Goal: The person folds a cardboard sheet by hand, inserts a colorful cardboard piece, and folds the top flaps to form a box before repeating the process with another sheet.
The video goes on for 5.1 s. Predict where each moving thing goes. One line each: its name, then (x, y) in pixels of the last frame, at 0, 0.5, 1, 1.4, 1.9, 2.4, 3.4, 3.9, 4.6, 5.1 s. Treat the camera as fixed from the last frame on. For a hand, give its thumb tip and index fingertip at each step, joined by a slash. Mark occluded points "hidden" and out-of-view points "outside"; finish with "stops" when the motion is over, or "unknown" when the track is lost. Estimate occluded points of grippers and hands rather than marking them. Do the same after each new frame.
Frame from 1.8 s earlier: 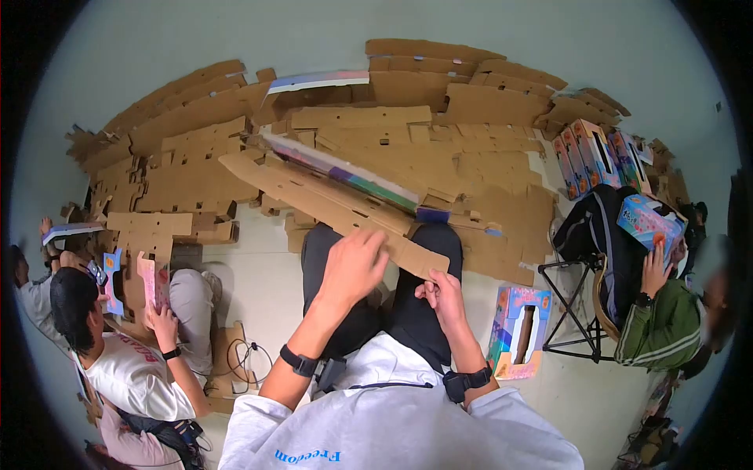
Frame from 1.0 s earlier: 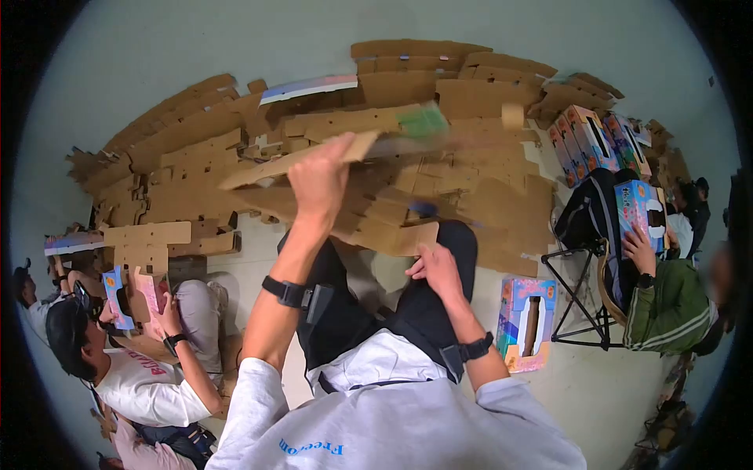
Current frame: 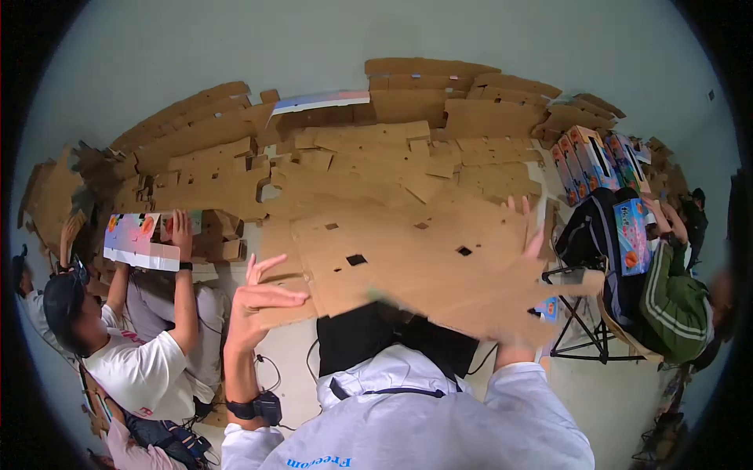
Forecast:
printed cardboard peach box sheet: (406, 247) (379, 244) (396, 252) (403, 262) (401, 255) (402, 255) (398, 248) (380, 246) (381, 249) (401, 248)
left hand: (296, 309)/(302, 302) (271, 318)/(271, 302) (269, 336)/(286, 317) (306, 378)/(325, 343) (324, 359)/(339, 332) (329, 349)/(338, 324) (334, 351)/(337, 334) (249, 321)/(242, 307) (358, 364)/(360, 340) (368, 340)/(385, 326)
right hand: (538, 211)/(517, 199) (499, 252)/(505, 255) (521, 313)/(515, 311) (505, 344)/(502, 337) (494, 357)/(498, 346) (533, 365)/(514, 361) (442, 338)/(451, 332) (428, 323)/(453, 260) (434, 325)/(438, 278) (434, 315)/(461, 270)

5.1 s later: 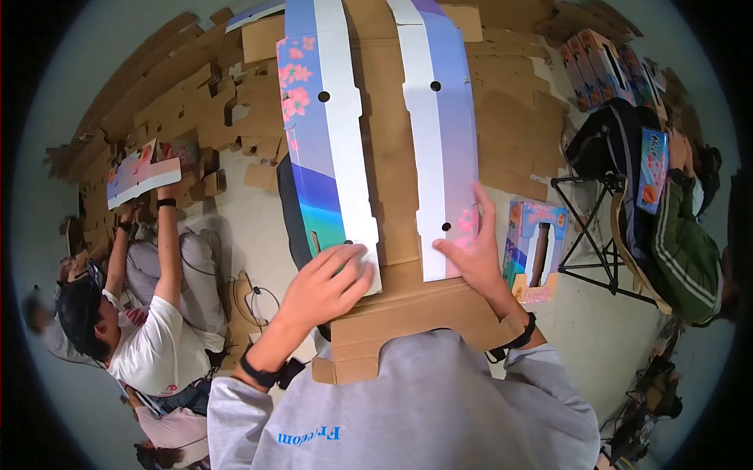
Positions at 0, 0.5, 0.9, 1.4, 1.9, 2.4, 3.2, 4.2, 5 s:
printed cardboard peach box sheet: (388, 159) (388, 161) (406, 155) (411, 154) (418, 155) (421, 146) (426, 148) (392, 188) (382, 183)
left hand: (358, 280)/(376, 262) (359, 300)/(339, 268) (348, 271)/(318, 232) (340, 256)/(331, 229) (333, 251)/(312, 211) (326, 235)/(320, 196) (332, 196)/(340, 160) (317, 281)/(337, 283) (319, 274)/(290, 233)
right hand: (436, 241)/(468, 183) (450, 221)/(465, 180) (519, 216)/(497, 186) (496, 217)/(490, 217) (510, 216)/(496, 218) (498, 203)/(489, 208) (501, 211)/(488, 215) (477, 238)/(468, 263) (463, 223)/(455, 227)

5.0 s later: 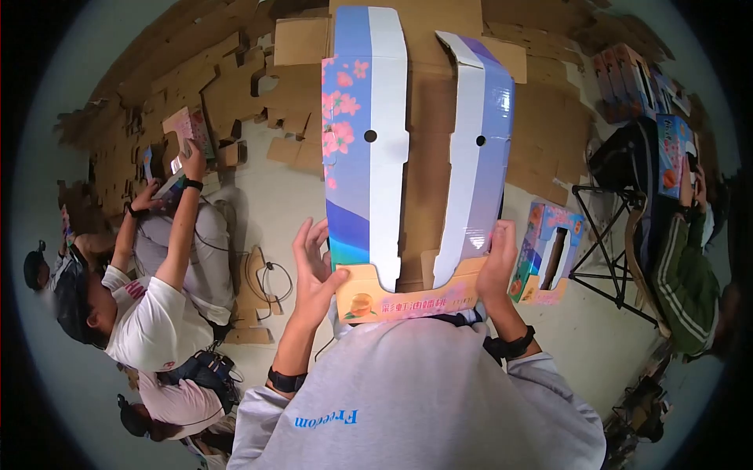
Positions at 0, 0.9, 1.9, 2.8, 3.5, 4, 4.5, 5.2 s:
printed cardboard peach box sheet: (424, 176) (437, 174) (443, 181) (441, 199) (432, 214) (428, 209) stops
left hand: (349, 270)/(318, 221) (417, 272)/(407, 266) (370, 52)/(362, 54) (311, 30)/(341, 20) (323, 94)/(345, 53) (335, 95)/(367, 82) (317, 91)/(349, 75) (317, 110)/(339, 66)
right hand: (499, 227)/(489, 230) (435, 263)/(449, 261) (517, 85)/(523, 73) (548, 79)/(525, 60) (536, 102)/(532, 78) (525, 92)/(520, 72) (527, 93)/(522, 76) (520, 96)/(517, 76)

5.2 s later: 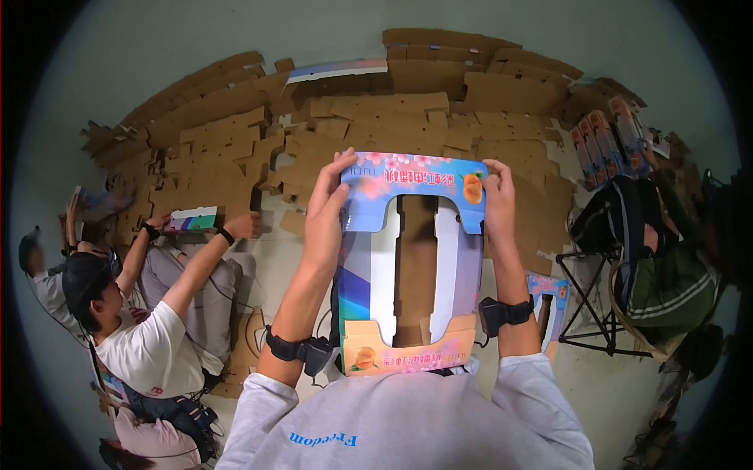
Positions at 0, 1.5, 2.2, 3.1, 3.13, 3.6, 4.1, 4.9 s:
printed cardboard peach box sheet: (413, 262) (394, 265) (393, 275) (499, 269) (500, 266) (518, 289) (526, 266) (526, 266)
printed cardboard peach box sheet: (394, 139) (394, 139) (394, 139) (394, 139) (394, 139) (394, 139) (394, 139) (367, 144)
left hand: (344, 185)/(359, 158) (353, 190)/(345, 176) (360, 216)/(361, 197) (364, 261)/(373, 246) (364, 261)/(372, 247) (358, 261)/(369, 248) (363, 261)/(372, 246) (365, 262)/(373, 248)
right hand: (484, 177)/(483, 162) (485, 182)/(487, 166) (493, 205)/(486, 193) (508, 321)/(493, 316) (507, 322)/(492, 317) (510, 327)/(504, 318) (458, 254)/(446, 256) (460, 201)/(457, 205)

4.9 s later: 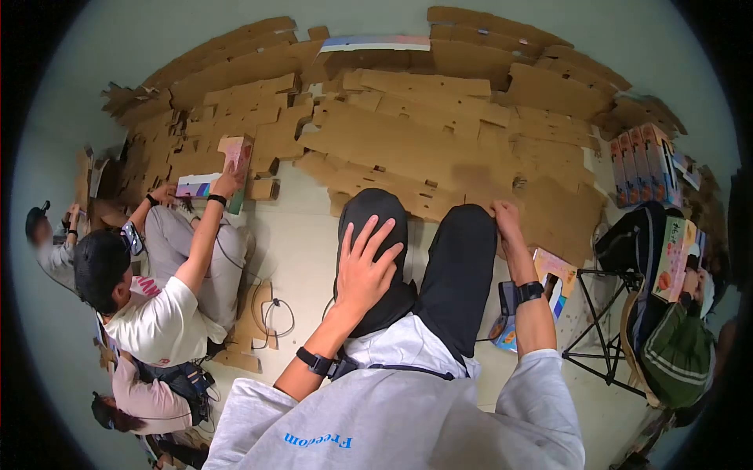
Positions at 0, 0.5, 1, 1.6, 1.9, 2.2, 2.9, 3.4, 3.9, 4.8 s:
printed cardboard peach box sheet: (412, 143) (423, 133) (434, 177) (436, 220) (432, 206) (440, 211) (449, 210) (457, 217) (460, 215) (451, 222)
left hand: (388, 262)/(399, 249) (413, 248)/(425, 211) (407, 231)/(394, 228) (228, 248)/(266, 236) (260, 252)/(264, 255) (289, 284)/(275, 289) (354, 323)/(371, 305) (366, 310)/(380, 296) (378, 318)/(382, 293) (320, 288)/(327, 270)
right hand: (494, 202)/(489, 205) (511, 189)/(505, 186) (528, 254)/(515, 251) (594, 287)/(572, 262) (471, 306)/(466, 306) (460, 306)/(452, 306) (455, 305)/(455, 311) (543, 318)/(547, 291) (540, 321)/(558, 296) (464, 298)/(470, 291)

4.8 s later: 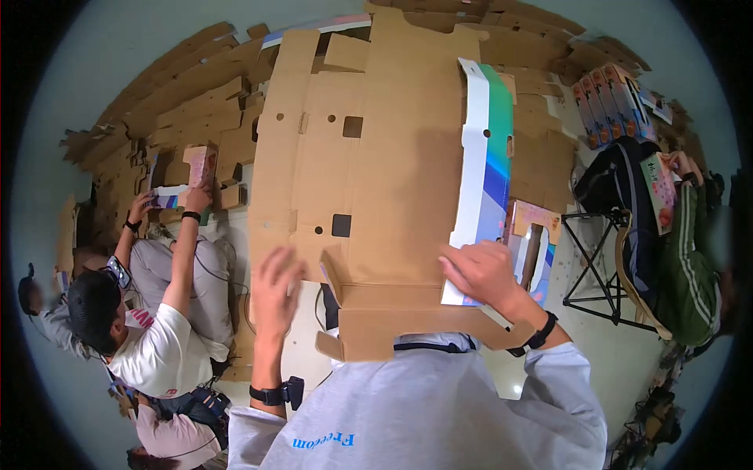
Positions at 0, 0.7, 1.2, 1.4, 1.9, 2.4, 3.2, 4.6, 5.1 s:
printed cardboard peach box sheet: (406, 180) (406, 179) (406, 184) (408, 185) (405, 184) (407, 195) (412, 183) (377, 203) (420, 191)
left hand: (299, 279)/(301, 259) (279, 284)/(243, 235) (422, 333)/(446, 318) (440, 325)/(457, 314) (427, 315)/(422, 304) (435, 288)/(463, 263) (449, 243)/(467, 215) (323, 274)/(315, 238) (337, 264)/(346, 246)
right hand: (444, 260)/(448, 252) (466, 243)/(494, 208) (457, 250)/(485, 204) (459, 253)/(485, 207) (457, 254)/(482, 209) (486, 241)/(483, 212) (484, 301)/(499, 254) (445, 252)/(442, 222) (471, 272)/(477, 244)

